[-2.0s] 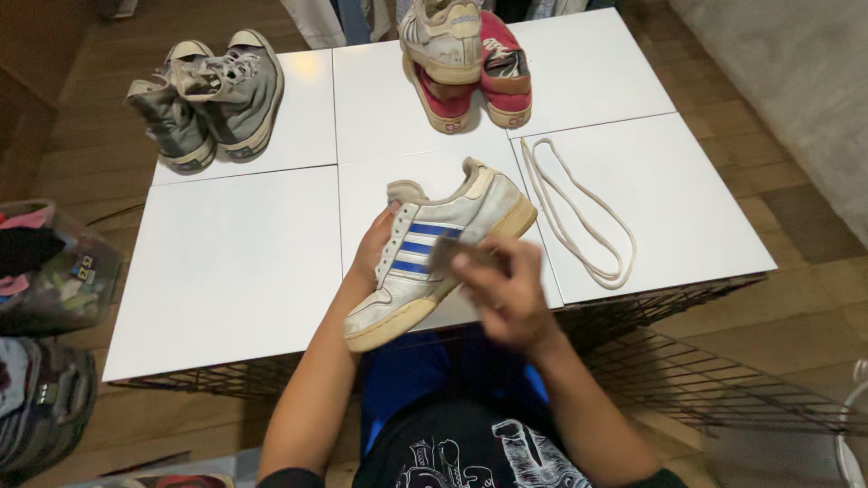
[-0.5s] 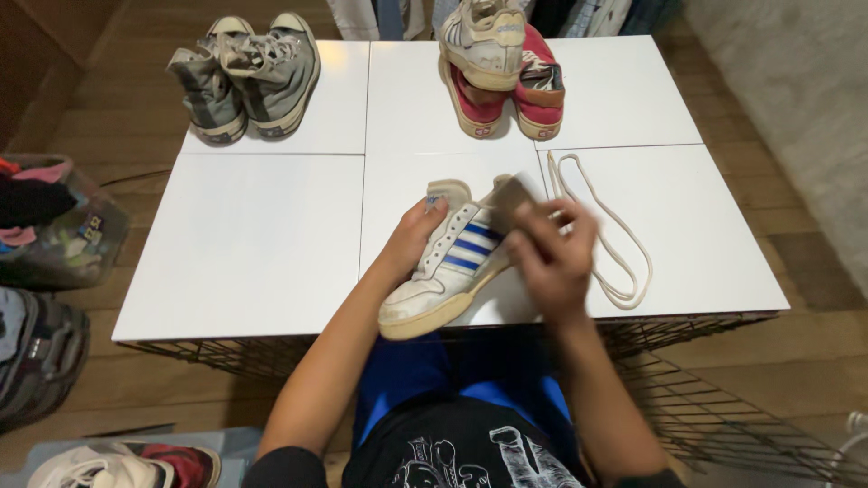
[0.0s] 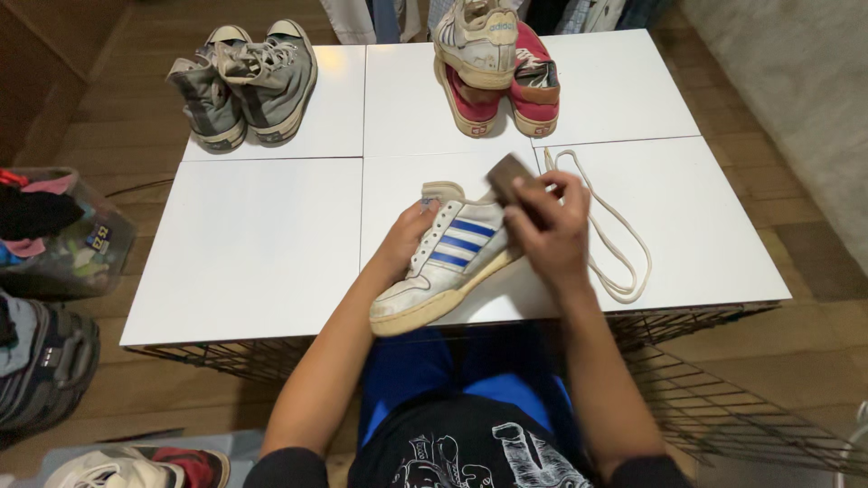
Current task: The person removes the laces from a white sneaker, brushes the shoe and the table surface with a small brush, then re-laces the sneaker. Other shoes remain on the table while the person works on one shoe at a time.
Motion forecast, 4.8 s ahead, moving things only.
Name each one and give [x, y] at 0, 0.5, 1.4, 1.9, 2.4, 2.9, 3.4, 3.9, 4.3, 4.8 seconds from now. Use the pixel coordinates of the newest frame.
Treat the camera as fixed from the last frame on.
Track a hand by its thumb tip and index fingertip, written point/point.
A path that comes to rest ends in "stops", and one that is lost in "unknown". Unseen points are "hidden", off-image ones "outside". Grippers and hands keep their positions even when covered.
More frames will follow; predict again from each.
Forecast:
unlaced white sneaker with blue stripes: [450, 253] [443, 252] [445, 250] [453, 255] [427, 237] [431, 231] [429, 226] [436, 221] [441, 221] [449, 225]
small wooden brush: [519, 190] [512, 228] [546, 217] [553, 180] [529, 223] [522, 232] [533, 243] [540, 247] [537, 248] [500, 255]
left hand: [436, 202]/[456, 209] [425, 197]/[447, 209] [419, 197]/[446, 205] [424, 199]/[448, 202] [424, 190]/[395, 175] [434, 190]/[398, 177] [395, 220]/[387, 191] [390, 245]/[376, 213] [402, 249]/[374, 234] [409, 220]/[406, 254]
right hand: [507, 214]/[515, 184] [512, 255]/[506, 232] [543, 245]/[551, 214] [546, 203]/[550, 178] [529, 238]/[532, 215] [524, 246]/[524, 224] [542, 251]/[545, 228] [551, 252]/[550, 232] [548, 253]/[547, 232] [504, 278]/[504, 248]

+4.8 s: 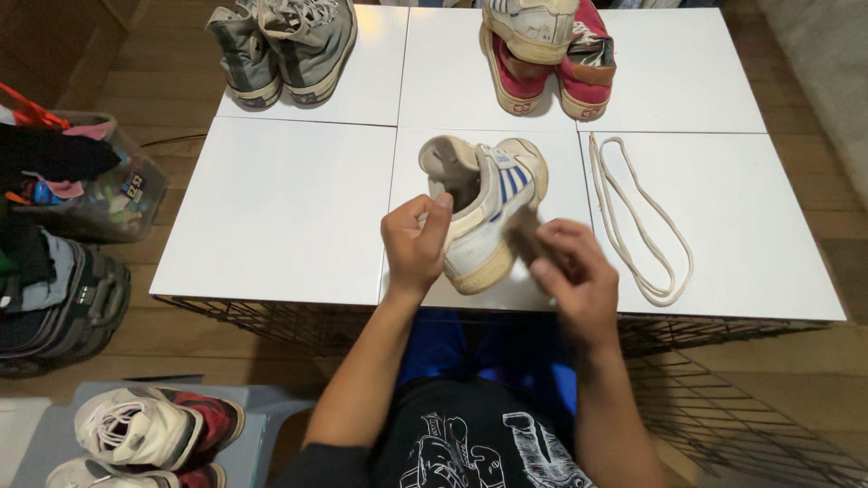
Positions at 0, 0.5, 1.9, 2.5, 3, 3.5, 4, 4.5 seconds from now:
unlaced white sneaker with blue stripes: [483, 206] [356, 168] [306, 181] [312, 177] [322, 168] stops
small wooden brush: [534, 243] [652, 227] [456, 286] [470, 272] [487, 261] [516, 260] [486, 262] [651, 241]
loose white shoelace: [640, 220] [640, 220] [640, 220] [640, 220] [640, 220] [640, 220] [662, 155] [451, 187]
left hand: [442, 198]/[435, 233] [347, 196]/[331, 219] [293, 223]/[263, 211] [336, 253]/[304, 241] [452, 224]/[458, 210] [606, 199]/[639, 200] [593, 126]/[603, 107] [413, 215]/[404, 212]
right hand: [536, 267]/[540, 236] [659, 235]/[674, 200] [492, 295]/[437, 291] [474, 298]/[467, 265] [478, 287]/[482, 257] [504, 299]/[511, 269] [472, 301]/[472, 268] [637, 259]/[649, 230]

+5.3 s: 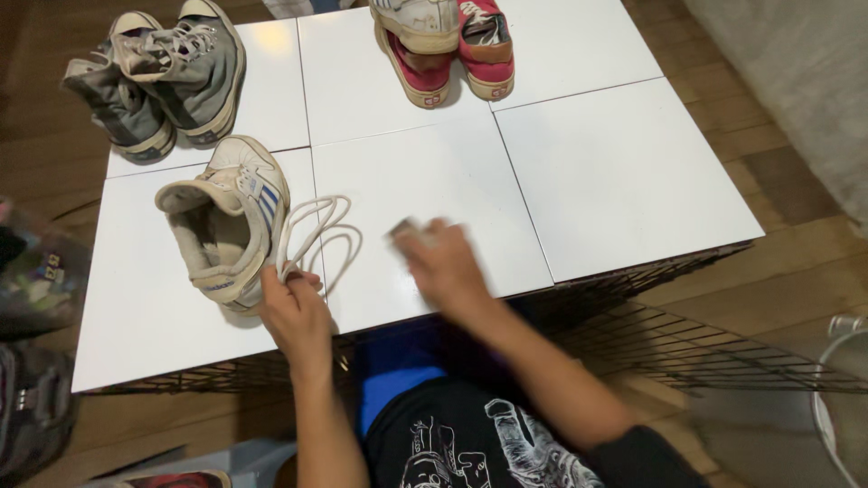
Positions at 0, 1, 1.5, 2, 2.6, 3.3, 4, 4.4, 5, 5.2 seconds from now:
small wooden brush: [410, 239] [433, 283] [722, 197] [442, 232] [457, 202] [436, 183] [545, 146] [397, 159] [507, 121] [583, 107]
loose white shoelace: [315, 244] [316, 247] [316, 245] [323, 242] [317, 245] [293, 255] [299, 257] [302, 256] stops
left hand: [292, 274]/[300, 275] [290, 268]/[300, 277] [291, 268]/[302, 271] [296, 262]/[305, 265] [293, 266]/[298, 258] [278, 271]/[280, 271] [282, 271]/[285, 270] [284, 271]/[289, 274] stops
right hand: [411, 260]/[397, 238] [435, 306]/[426, 279] [713, 211]/[722, 192] [435, 258]/[427, 230] [454, 227]/[442, 202] [429, 208]/[424, 174] [543, 156]/[537, 136] [392, 171]/[384, 150] [508, 134]/[499, 113] [579, 121]/[577, 98]

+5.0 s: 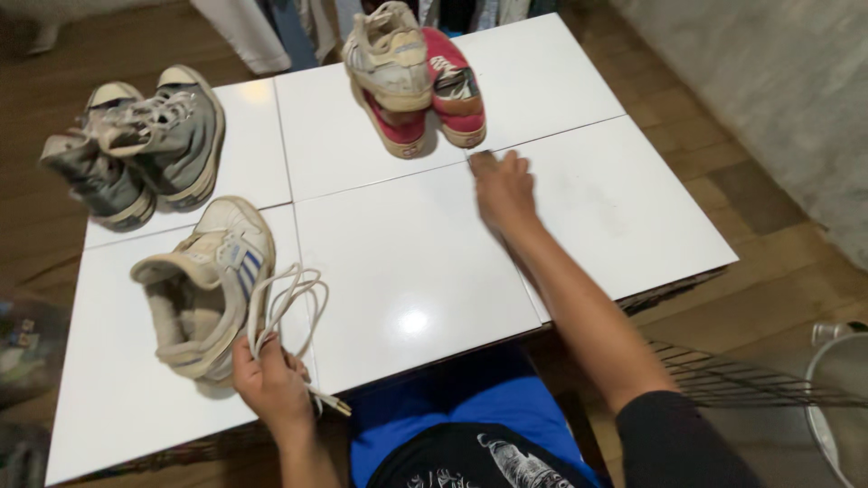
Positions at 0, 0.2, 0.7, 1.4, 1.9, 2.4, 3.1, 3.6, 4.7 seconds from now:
unlaced white sneaker with blue stripes: [210, 287] [210, 287] [210, 287] [210, 287] [210, 287] [210, 287] [210, 287] [210, 287] [235, 290]
small wooden brush: [484, 167] [556, 149] [615, 156] [701, 169] [536, 247] [762, 212] [760, 239] [632, 207] [633, 229]
loose white shoelace: [287, 314] [290, 311] [340, 302] [381, 291] [379, 287] [390, 282] [390, 279] [390, 278] [358, 377]
left hand: [271, 333]/[273, 336] [270, 330]/[273, 338] [318, 318]/[322, 322] [354, 308]/[361, 312] [353, 306]/[357, 311] [363, 299]/[366, 304] [362, 298]/[366, 306] [367, 294]/[373, 295] [250, 355]/[187, 337]
right hand: [486, 179]/[476, 159] [553, 162]/[549, 140] [615, 145]/[623, 170] [693, 174]/[697, 152] [538, 262]/[531, 240] [742, 213]/[755, 191] [733, 253]/[741, 230] [624, 221]/[631, 196] [399, 361]/[370, 355]

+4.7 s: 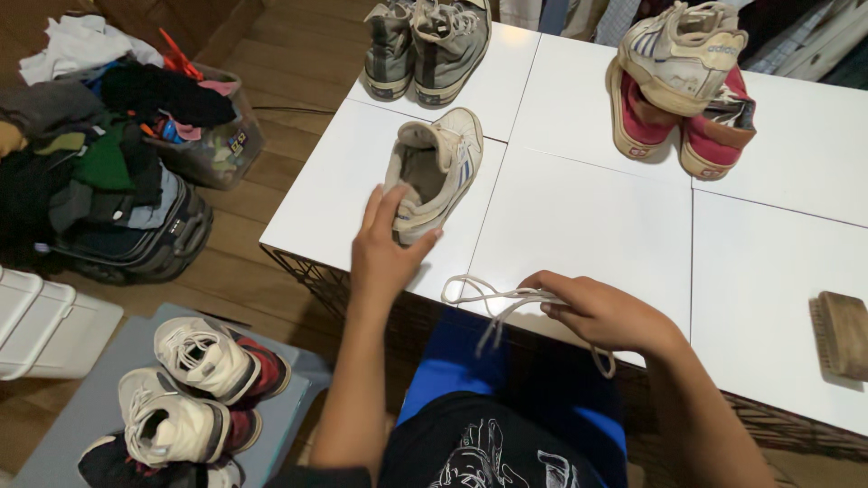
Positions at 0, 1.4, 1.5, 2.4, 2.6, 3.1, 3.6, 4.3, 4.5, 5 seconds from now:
small wooden brush: [844, 335] [844, 335] [844, 335] [844, 335] [844, 335] [844, 335] [844, 335] [853, 316] [849, 310] outside
loose white shoelace: [509, 301] [485, 211] [480, 212] [490, 206] stops
laced white sneaker with blue stripes: [681, 57] [681, 57] [681, 57] [681, 57] [681, 57] [706, 42] [795, 258] [788, 284] [798, 281] outside
left hand: [431, 231]/[401, 188] [461, 277]/[464, 254] [462, 280]/[467, 251] [496, 307]/[483, 268] [519, 334]/[512, 300] [564, 357]/[564, 324] [710, 276]/[730, 161] [735, 277]/[789, 305] [777, 258]/[821, 296] outside
right hand: [546, 312]/[519, 292] [513, 182]/[509, 181] [502, 178]/[500, 169] [531, 178]/[536, 167] [684, 84]/[721, 60] [691, 77]/[770, 28] outside [853, 327]/outside [837, 337]/outside outside

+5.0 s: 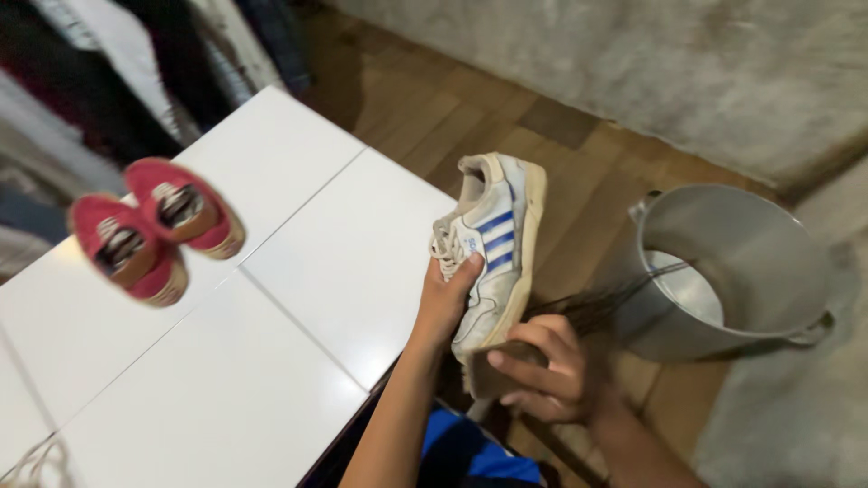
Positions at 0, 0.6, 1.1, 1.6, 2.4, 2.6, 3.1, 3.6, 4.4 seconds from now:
small wooden brush: [499, 370] [591, 217] [528, 294] [548, 319] [545, 273] [537, 305] [572, 347] [610, 191] [624, 257]
laced white sneaker with blue stripes: [491, 251] [514, 267] [524, 264] [531, 267] [512, 247] [513, 248] [513, 243] [539, 287] [553, 293]
left hand: [477, 256]/[469, 228] [501, 262]/[497, 239] [485, 243]/[505, 234] [499, 241]/[513, 235] [495, 233]/[487, 212] [500, 232]/[481, 210] [494, 238]/[486, 216] [501, 276]/[523, 274] [522, 266]/[514, 245]
right hand: [502, 398]/[495, 354] [584, 226]/[588, 194] [535, 319]/[528, 289] [568, 346]/[553, 316] [539, 299]/[534, 264] [542, 337]/[534, 303] [572, 382]/[549, 345] [599, 212]/[611, 181] [626, 254]/[599, 250]

